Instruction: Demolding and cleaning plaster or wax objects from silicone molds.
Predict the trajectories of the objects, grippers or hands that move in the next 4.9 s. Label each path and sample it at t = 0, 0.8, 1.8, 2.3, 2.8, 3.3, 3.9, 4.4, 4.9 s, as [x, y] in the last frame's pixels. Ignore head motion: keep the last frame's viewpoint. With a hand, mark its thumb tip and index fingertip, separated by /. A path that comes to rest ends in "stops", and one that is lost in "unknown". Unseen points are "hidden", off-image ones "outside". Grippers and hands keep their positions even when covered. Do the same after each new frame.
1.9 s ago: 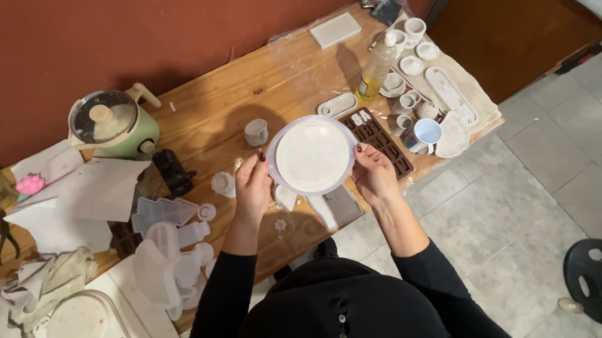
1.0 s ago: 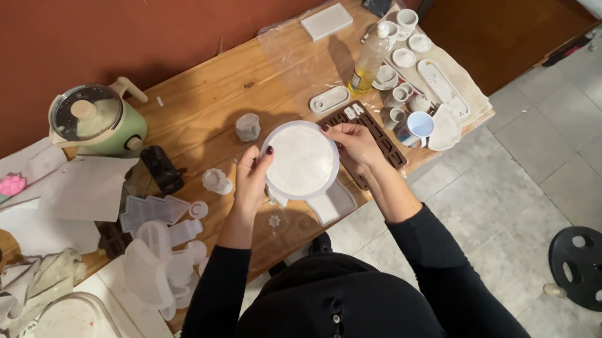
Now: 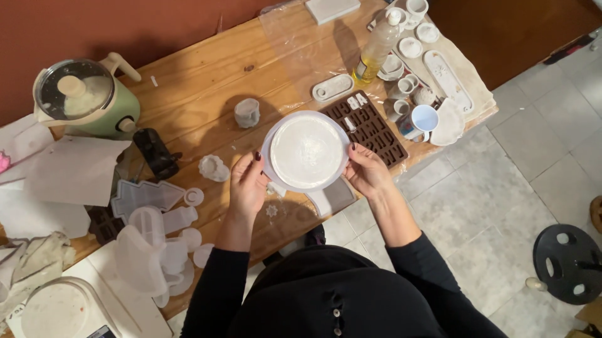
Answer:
round translucent silicone mold: [306, 151] [305, 152] [300, 160] [297, 166] [317, 172] [292, 160] [289, 155] [293, 158] [292, 163]
white plaster bowl with zigzag rim: [306, 150] [304, 157] [300, 165] [299, 172] [317, 176] [293, 163] [292, 163] [292, 168] [292, 170]
left hand: [258, 158]/[269, 150] [273, 153]/[270, 138] [257, 149]/[263, 151] [257, 151]/[267, 148] [297, 179]/[298, 176] [256, 164]/[257, 156] [285, 150]/[286, 143] [270, 153]/[272, 146] [266, 158]/[269, 155]
right hand: [352, 149]/[346, 151] [337, 147]/[337, 132] [339, 140]/[340, 143] [331, 140]/[326, 142] [347, 132]/[342, 136] [323, 140]/[324, 143] [296, 140]/[299, 133] [317, 160]/[315, 148] [317, 150]/[317, 150]

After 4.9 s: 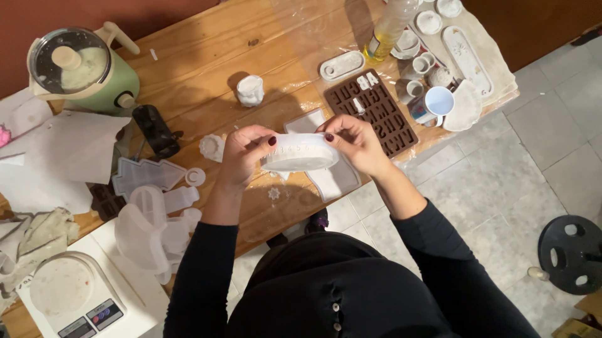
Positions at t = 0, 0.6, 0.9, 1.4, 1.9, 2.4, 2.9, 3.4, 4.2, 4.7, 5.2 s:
round translucent silicone mold: [299, 149] [287, 137] [293, 137] [304, 127] [307, 133] [304, 140] [301, 141] [304, 144] [291, 143] [294, 147] [292, 142]
white plaster bowl with zigzag rim: [299, 157] [289, 143] [298, 143] [304, 138] [308, 144] [305, 150] [302, 156] [305, 153] [293, 156] stops
left hand: [273, 142]/[276, 139] [248, 132]/[251, 122] [251, 138]/[266, 124] [279, 129]/[292, 111] [283, 125]/[283, 125] [279, 122]/[280, 123] [301, 154]/[296, 129] [300, 158]/[296, 132] [282, 157]/[282, 134] [277, 159]/[276, 137] [280, 160]/[282, 129]
right hand: [327, 137]/[326, 137] [330, 139]/[317, 121] [316, 147]/[320, 122] [328, 138]/[325, 104] [331, 144]/[318, 113] [331, 151]/[316, 121] [317, 149]/[311, 130] [324, 137]/[324, 135] [321, 162]/[328, 146] [332, 137]/[332, 138] [328, 125]/[323, 121]

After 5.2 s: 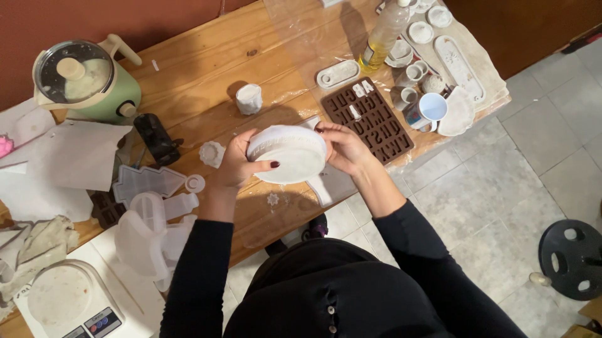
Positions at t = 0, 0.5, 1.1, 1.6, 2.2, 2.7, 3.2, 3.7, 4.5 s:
round translucent silicone mold: [287, 148] [309, 146] [311, 141] [309, 133] [296, 134] [306, 130] [301, 121] [305, 119] [304, 126]
white plaster bowl with zigzag rim: [290, 160] [313, 150] [313, 150] [319, 143] [310, 140] [317, 133] [311, 137] [316, 132] [314, 131]
left hand: [275, 167]/[277, 136] [310, 159]/[296, 143] [296, 152]/[293, 150] [299, 163]/[293, 132] [292, 142]/[290, 138] [303, 161]/[297, 151] [291, 136]/[282, 139] [294, 155]/[290, 139] [293, 145]/[287, 142]
right hand: [322, 132]/[317, 128] [333, 143]/[299, 138] [322, 150]/[311, 131] [335, 134]/[306, 127] [297, 164]/[324, 111] [322, 128]/[304, 126] [326, 118]/[302, 117] [344, 104]/[300, 114] [300, 156]/[331, 110]

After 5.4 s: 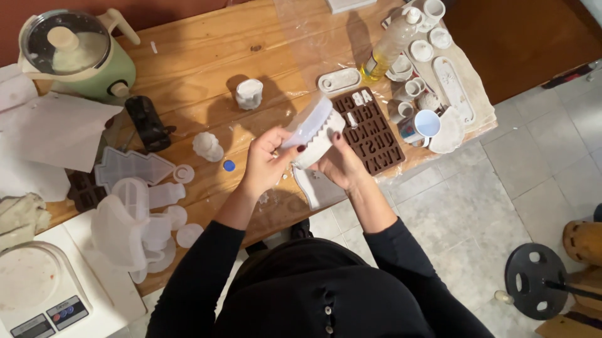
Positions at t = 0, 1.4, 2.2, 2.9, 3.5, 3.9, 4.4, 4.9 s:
round translucent silicone mold: [307, 123] [312, 131] [318, 127] [290, 137] [299, 137] [300, 133] [312, 132] [319, 118]
white plaster bowl with zigzag rim: [319, 138] [324, 149] [327, 146] [304, 152] [314, 150] [317, 153] [333, 147] [334, 148]
left hand: [301, 151]/[298, 143] [301, 170]/[302, 157] [311, 182]/[306, 142] [305, 147]/[291, 127] [297, 154]/[294, 157] [286, 140]/[285, 142] [295, 175]/[295, 166] [283, 139]/[281, 139]
right hand: [339, 132]/[307, 123] [353, 143]/[322, 131] [373, 120]/[317, 115] [297, 174]/[315, 123] [319, 161]/[309, 137] [325, 162]/[312, 141] [358, 146]/[326, 129] [366, 149]/[333, 123]

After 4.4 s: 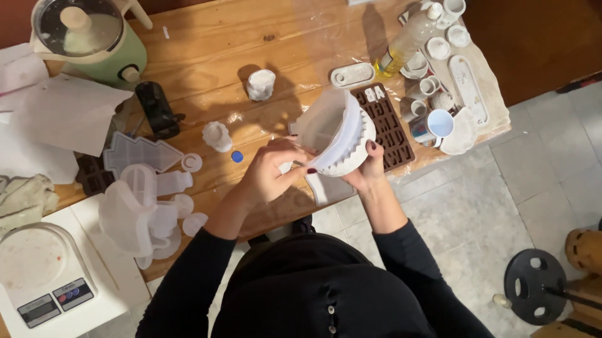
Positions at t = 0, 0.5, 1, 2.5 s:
round translucent silicone mold: [329, 129] [336, 115] [262, 125] [241, 207]
white plaster bowl with zigzag rim: [345, 145] [346, 146] [364, 145] [313, 151]
left hand: [307, 171]/[308, 162] [297, 134]/[295, 133] [242, 122]/[244, 125] [269, 142]/[309, 134]
right hand: [372, 146]/[339, 126] [380, 149]/[346, 120] [412, 155]/[356, 115] [328, 198]/[338, 127]

